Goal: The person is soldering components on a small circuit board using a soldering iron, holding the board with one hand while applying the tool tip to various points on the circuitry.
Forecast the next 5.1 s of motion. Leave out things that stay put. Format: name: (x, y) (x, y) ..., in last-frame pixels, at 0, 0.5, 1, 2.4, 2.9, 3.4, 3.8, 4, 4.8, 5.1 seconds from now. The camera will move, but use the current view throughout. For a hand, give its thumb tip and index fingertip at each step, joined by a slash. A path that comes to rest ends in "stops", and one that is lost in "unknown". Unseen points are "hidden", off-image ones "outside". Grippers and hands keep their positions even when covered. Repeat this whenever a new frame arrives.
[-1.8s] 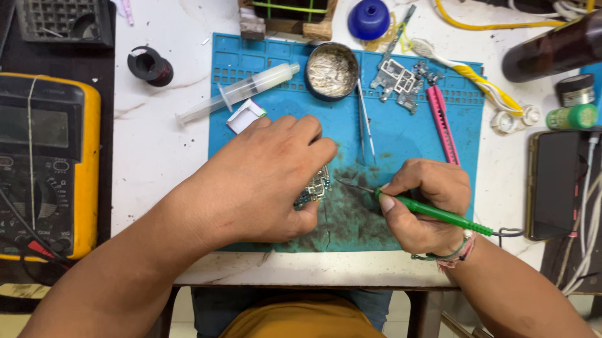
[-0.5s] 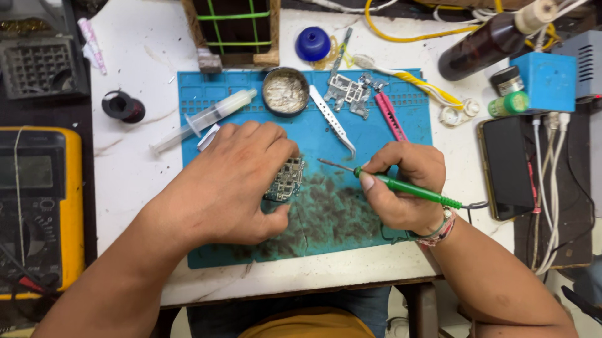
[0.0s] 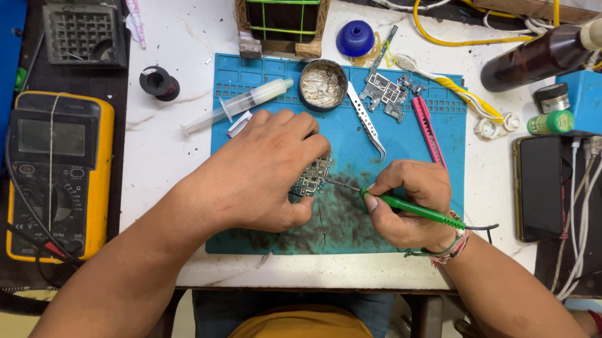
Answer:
green soldering iron: (406, 206) (403, 209) (400, 209) (408, 208) (407, 207) (403, 207) (398, 209) (398, 207) (421, 187) (407, 200)
right hand: (373, 196)/(380, 193) (369, 200)/(373, 195) (365, 199)/(372, 195) (371, 199)/(378, 196) (370, 199)/(377, 195) (367, 197)/(374, 192) (363, 199)/(369, 194) (361, 199)/(367, 194) (384, 174)/(391, 174) (372, 191)/(380, 188)

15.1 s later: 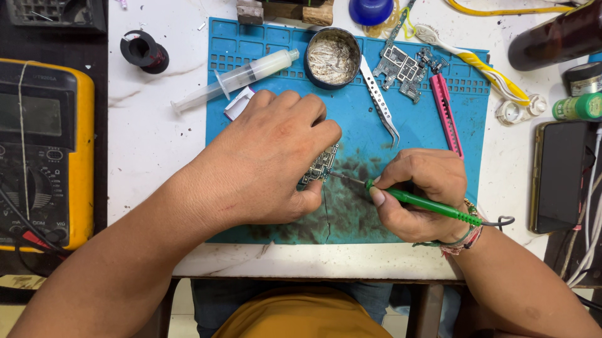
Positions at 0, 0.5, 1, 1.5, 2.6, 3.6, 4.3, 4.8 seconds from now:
green soldering iron: (418, 200) (419, 200) (418, 199) (454, 193) (501, 148) (421, 199) (420, 204) (419, 204)
right hand: (379, 189)/(386, 184) (381, 190)/(389, 185) (380, 189)/(387, 185) (416, 177)/(424, 172) (558, 137)/(527, 148) (380, 191)/(386, 185) stops

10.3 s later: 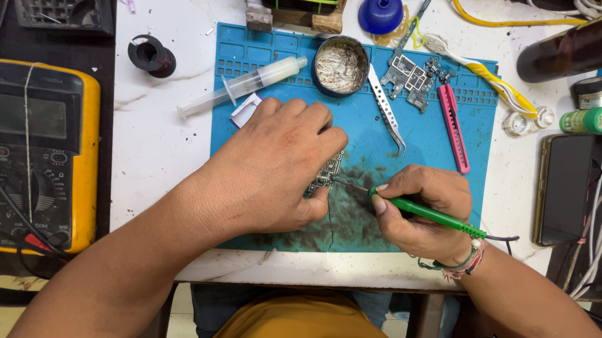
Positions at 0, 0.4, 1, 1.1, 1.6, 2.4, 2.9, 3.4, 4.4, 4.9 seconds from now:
green soldering iron: (422, 211) (469, 201) (430, 206) (424, 211) stops
right hand: (380, 197)/(388, 192) (428, 197)/(435, 190) (387, 197)/(393, 191) (381, 200)/(389, 196) (378, 197)/(388, 193) (379, 197)/(387, 193) (379, 198)/(388, 194) (379, 200)/(387, 196) stops

